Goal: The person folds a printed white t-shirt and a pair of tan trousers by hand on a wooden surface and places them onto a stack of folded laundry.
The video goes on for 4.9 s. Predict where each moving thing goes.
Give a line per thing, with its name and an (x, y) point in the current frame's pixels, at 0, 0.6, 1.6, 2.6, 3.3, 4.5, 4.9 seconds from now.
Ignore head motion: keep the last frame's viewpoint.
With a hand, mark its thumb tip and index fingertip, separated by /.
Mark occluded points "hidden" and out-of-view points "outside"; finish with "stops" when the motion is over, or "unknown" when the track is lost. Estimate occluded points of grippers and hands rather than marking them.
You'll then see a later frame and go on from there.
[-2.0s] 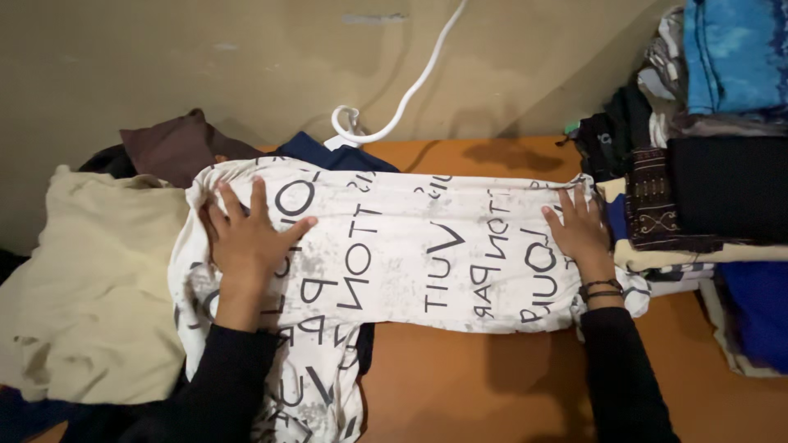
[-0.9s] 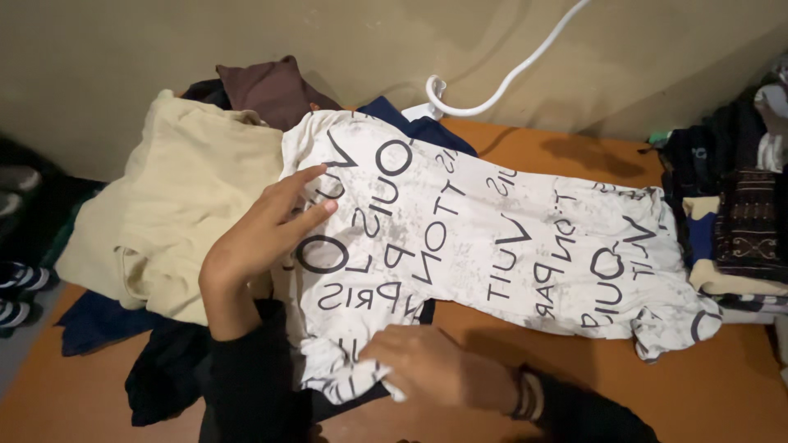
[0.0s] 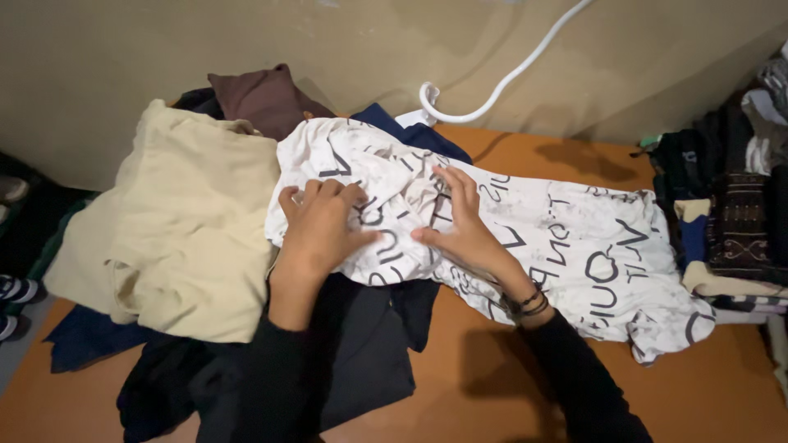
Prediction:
white printed t-shirt: (486, 234) (506, 237) (529, 246) (568, 267) (560, 267) (584, 272) (571, 263)
left hand: (375, 238)/(360, 202) (330, 168)/(310, 154) (376, 168)/(358, 137) (479, 248)/(435, 229) (478, 243)/(444, 228) (503, 264)/(508, 216) (467, 280)/(450, 235)
right hand: (416, 228)/(438, 173) (456, 199)/(460, 196) (414, 218)/(415, 177) (492, 282)/(511, 242) (536, 210)/(541, 203) (533, 212)/(542, 193) (521, 152)/(527, 153)

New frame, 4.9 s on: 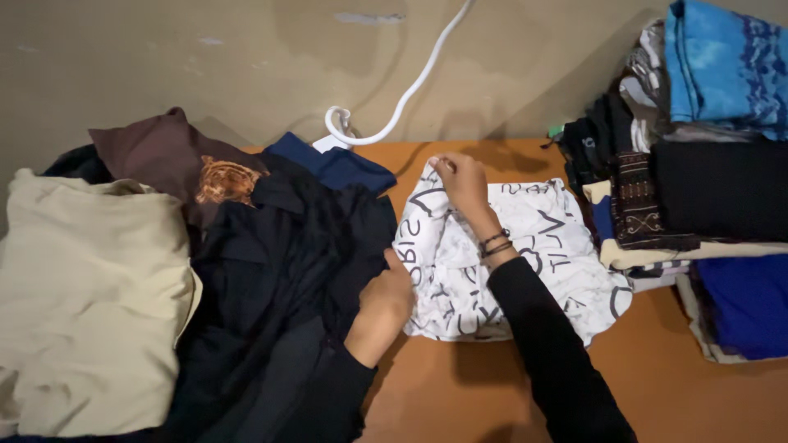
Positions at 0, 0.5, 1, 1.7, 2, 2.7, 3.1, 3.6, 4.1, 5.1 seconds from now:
white printed t-shirt: (499, 256) (485, 262) (487, 270) (476, 268) (488, 264) (450, 266) (503, 263) (495, 283) (493, 294) (474, 290)
left hand: (409, 293)/(385, 252) (405, 276)/(372, 287) (400, 267)/(374, 261) (408, 259)/(397, 247) (470, 285)/(437, 252) (432, 262)/(401, 219) (465, 272)/(473, 245) (480, 311)/(447, 253) (457, 280)/(425, 247) (414, 328)/(403, 246)
right hand: (433, 162)/(440, 161) (413, 167)/(417, 150) (398, 263)/(407, 228) (481, 252)/(470, 226) (518, 245)/(514, 209) (460, 255)/(463, 233) (521, 257)/(529, 219) (513, 298)/(519, 305) (533, 252)/(555, 253) (517, 257)/(520, 230)

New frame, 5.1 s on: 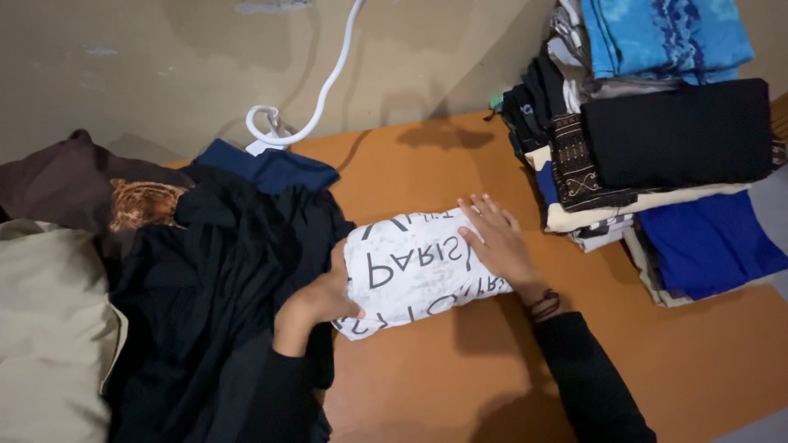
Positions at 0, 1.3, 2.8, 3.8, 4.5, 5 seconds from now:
white printed t-shirt: (421, 269) (458, 170) (451, 131) stops
left hand: (364, 316)/(344, 235) (434, 212)/(401, 158) (438, 167)/(427, 140) (422, 215)/(385, 183) (413, 297)/(379, 254) (407, 330)/(372, 282)
right hand: (461, 230)/(463, 201) (440, 182)/(457, 138) (432, 146)/(439, 117) (438, 178)/(479, 143) (426, 206)/(449, 165) (390, 258)/(397, 217)

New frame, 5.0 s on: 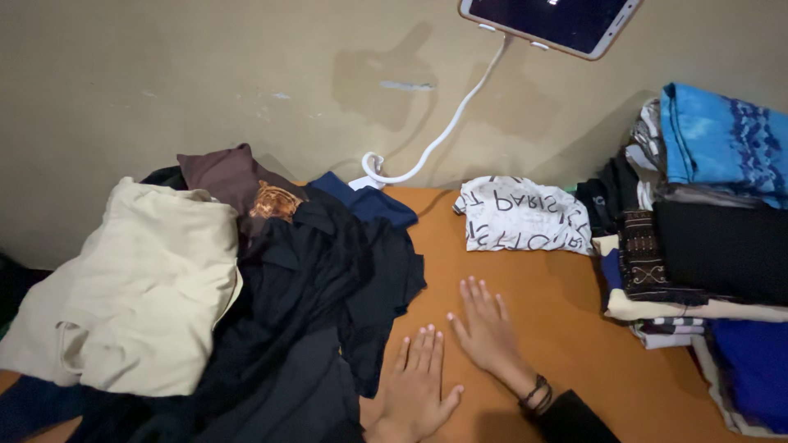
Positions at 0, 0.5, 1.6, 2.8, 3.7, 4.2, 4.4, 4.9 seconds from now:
tan garment: (135, 293) (135, 293) (172, 286) (256, 291) (286, 336) (291, 339) (291, 339) (296, 335)
left hand: (459, 387)/(435, 332) (458, 385)/(431, 329) (134, 305)/(108, 310) (264, 310)/(236, 262) (423, 404)/(411, 320) (426, 413)/(413, 322) (426, 412)/(413, 320) (410, 375)/(396, 299)
right hand: (452, 316)/(466, 280) (448, 320)/(456, 284) (297, 384)/(300, 320) (416, 288)/(418, 257) (507, 370)/(510, 312) (504, 339)/(505, 340) (526, 263)/(522, 256) (476, 296)/(503, 258)

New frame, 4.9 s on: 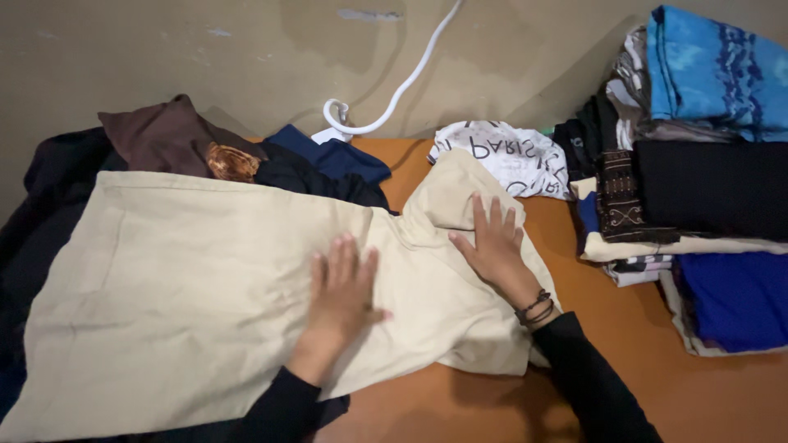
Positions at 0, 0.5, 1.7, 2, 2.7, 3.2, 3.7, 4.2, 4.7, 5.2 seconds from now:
tan garment: (271, 295) (297, 289) (296, 296) (298, 292) (303, 310) (345, 319) (390, 315) (395, 318) (394, 310) (379, 301)
left hand: (390, 322)/(369, 249) (307, 287)/(257, 209) (436, 370)/(448, 322) (393, 343)/(399, 326) (387, 382)/(404, 359) (422, 407)/(428, 399) (261, 253)/(198, 220) (200, 222)/(205, 223) (208, 232)/(221, 229) (194, 215)/(213, 208)
right hand: (451, 238)/(476, 197) (492, 222)/(517, 185) (511, 248)/(533, 187) (446, 369)/(437, 280) (473, 345)/(465, 326) (435, 264)/(456, 233) (472, 255)/(503, 231) (389, 298)/(380, 273) (229, 234)/(227, 209) (208, 197)/(214, 182)

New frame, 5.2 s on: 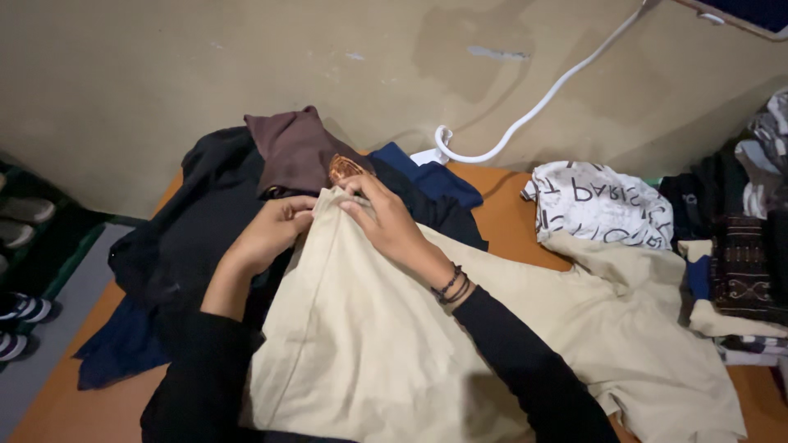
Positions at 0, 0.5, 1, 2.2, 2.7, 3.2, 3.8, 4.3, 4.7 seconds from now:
tan garment: (474, 332) (475, 333) (461, 326) (448, 332) (446, 332) (442, 336) (435, 333) stops
left hand: (317, 216)/(331, 212) (328, 207)/(331, 208) (292, 192)/(291, 190) (483, 331)/(455, 281) (507, 364)/(472, 301) outside/(570, 410) outside/(531, 414) (565, 354)/(571, 311) (554, 359)/(563, 313)
right hand: (342, 204)/(349, 191) (336, 201)/(343, 182) (415, 345)/(419, 283) (497, 379)/(506, 328) (618, 345)/(628, 313) (616, 346)/(629, 315) (591, 390)/(610, 347) (632, 282)/(644, 290) (641, 274)/(623, 275)

